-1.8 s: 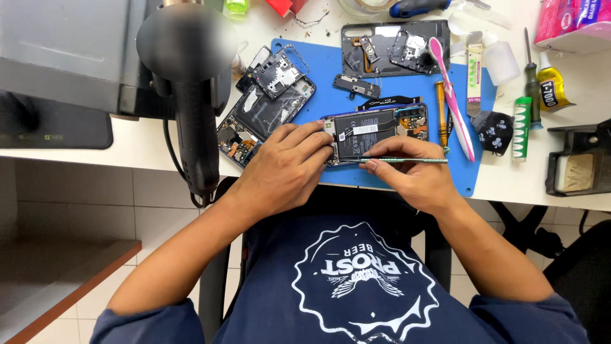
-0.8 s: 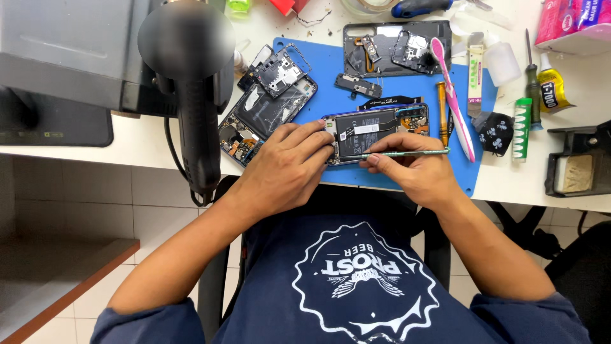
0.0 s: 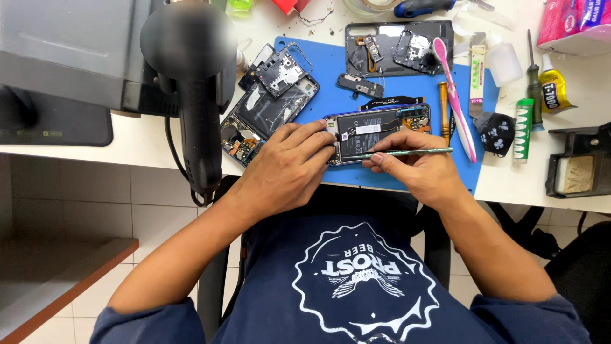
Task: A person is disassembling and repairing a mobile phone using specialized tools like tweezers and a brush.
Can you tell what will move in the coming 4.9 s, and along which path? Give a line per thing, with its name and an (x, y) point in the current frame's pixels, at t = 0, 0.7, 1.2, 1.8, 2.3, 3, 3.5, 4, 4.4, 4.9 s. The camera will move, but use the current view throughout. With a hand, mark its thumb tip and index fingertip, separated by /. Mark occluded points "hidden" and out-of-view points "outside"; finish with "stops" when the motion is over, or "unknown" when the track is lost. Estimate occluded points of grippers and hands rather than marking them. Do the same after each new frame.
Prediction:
green patterned metal tweezers: (400, 153) (399, 151) (398, 151) (397, 148) (397, 146) (418, 146) (406, 150) (384, 158) (368, 160) (357, 165)
right hand: (374, 158)/(376, 149) (372, 156)/(373, 148) (371, 155)/(371, 148) (371, 152)/(371, 148) (371, 150)/(371, 148) (393, 148)/(394, 141) (381, 151)/(383, 141) (355, 170)/(350, 162) (344, 165)/(341, 165) (344, 169)/(341, 169)

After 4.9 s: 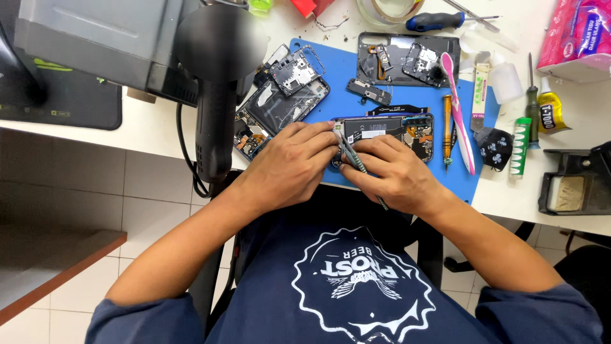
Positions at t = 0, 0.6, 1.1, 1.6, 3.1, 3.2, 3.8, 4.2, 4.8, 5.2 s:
opened blue-edged smartphone with exposed battery: (380, 140) (379, 140) (383, 141) (395, 151) (360, 70) stops
green patterned metal tweezers: (362, 168) (397, 140) (400, 133) (416, 135) (493, 127) stops
left hand: (326, 161)/(335, 151) (328, 145)/(347, 132) (349, 136)/(358, 112) (388, 127)/(380, 138) (384, 87)/(393, 71) (382, 88)/(390, 73) (387, 98)/(390, 78) (393, 98)/(391, 75) (392, 98)/(388, 73) (393, 97)/(395, 71)
right hand: (349, 172)/(345, 171) (361, 168)/(368, 134) (365, 165)/(373, 124) (382, 171)/(384, 129) (453, 115)/(457, 99) (449, 116)/(455, 101) (449, 117)/(456, 103) (449, 115)/(453, 104) stops

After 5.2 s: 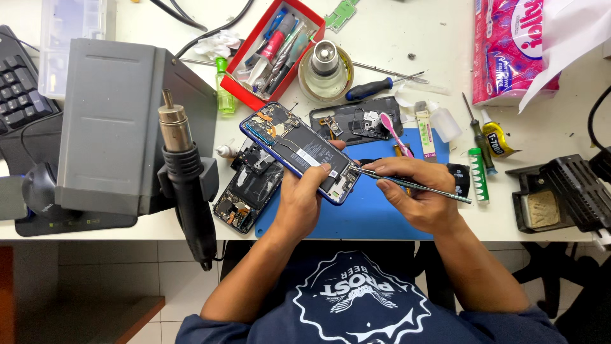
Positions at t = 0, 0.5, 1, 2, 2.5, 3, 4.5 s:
green patterned metal tweezers: (413, 184) (409, 200) (406, 211) (395, 190) (388, 195) (382, 200) (389, 200)
right hand: (375, 179)/(375, 172) (370, 188)/(369, 183) (372, 193)/(367, 192) (363, 184)/(358, 162) (363, 187)/(355, 159) (362, 190)/(352, 159) (356, 171)/(359, 167)

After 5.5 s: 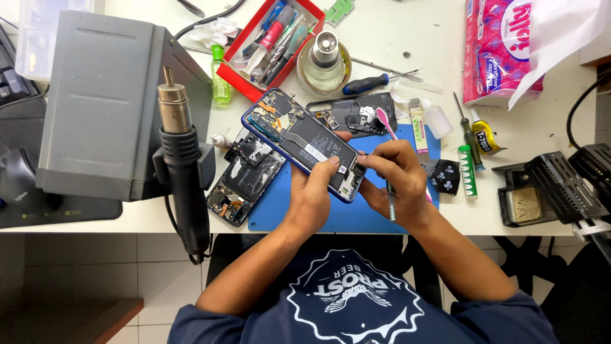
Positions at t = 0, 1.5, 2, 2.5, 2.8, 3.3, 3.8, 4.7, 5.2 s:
opened blue-edged smartphone with exposed battery: (305, 144) (314, 146) (313, 146) (311, 146) (307, 145) (304, 143) (315, 150) (337, 161) (336, 191)
green patterned metal tweezers: (390, 186) (392, 187) (390, 187) (388, 190) (389, 195) (404, 194) (400, 165) (409, 169) hidden
left hand: (339, 164)/(333, 138) (326, 153)/(334, 141) (325, 153)/(333, 140) (326, 156)/(332, 141) (333, 159)/(340, 138) (332, 160)/(345, 126) (343, 174)/(344, 138) (282, 154)/(291, 135) (302, 181)/(300, 163)
right hand: (355, 162)/(357, 157) (348, 177)/(358, 166) (350, 174)/(356, 167) (350, 172)/(355, 168) (356, 168)/(356, 169) (374, 176)/(379, 151) (365, 163)/(359, 158) (378, 177)/(375, 151) (358, 219)/(365, 164)

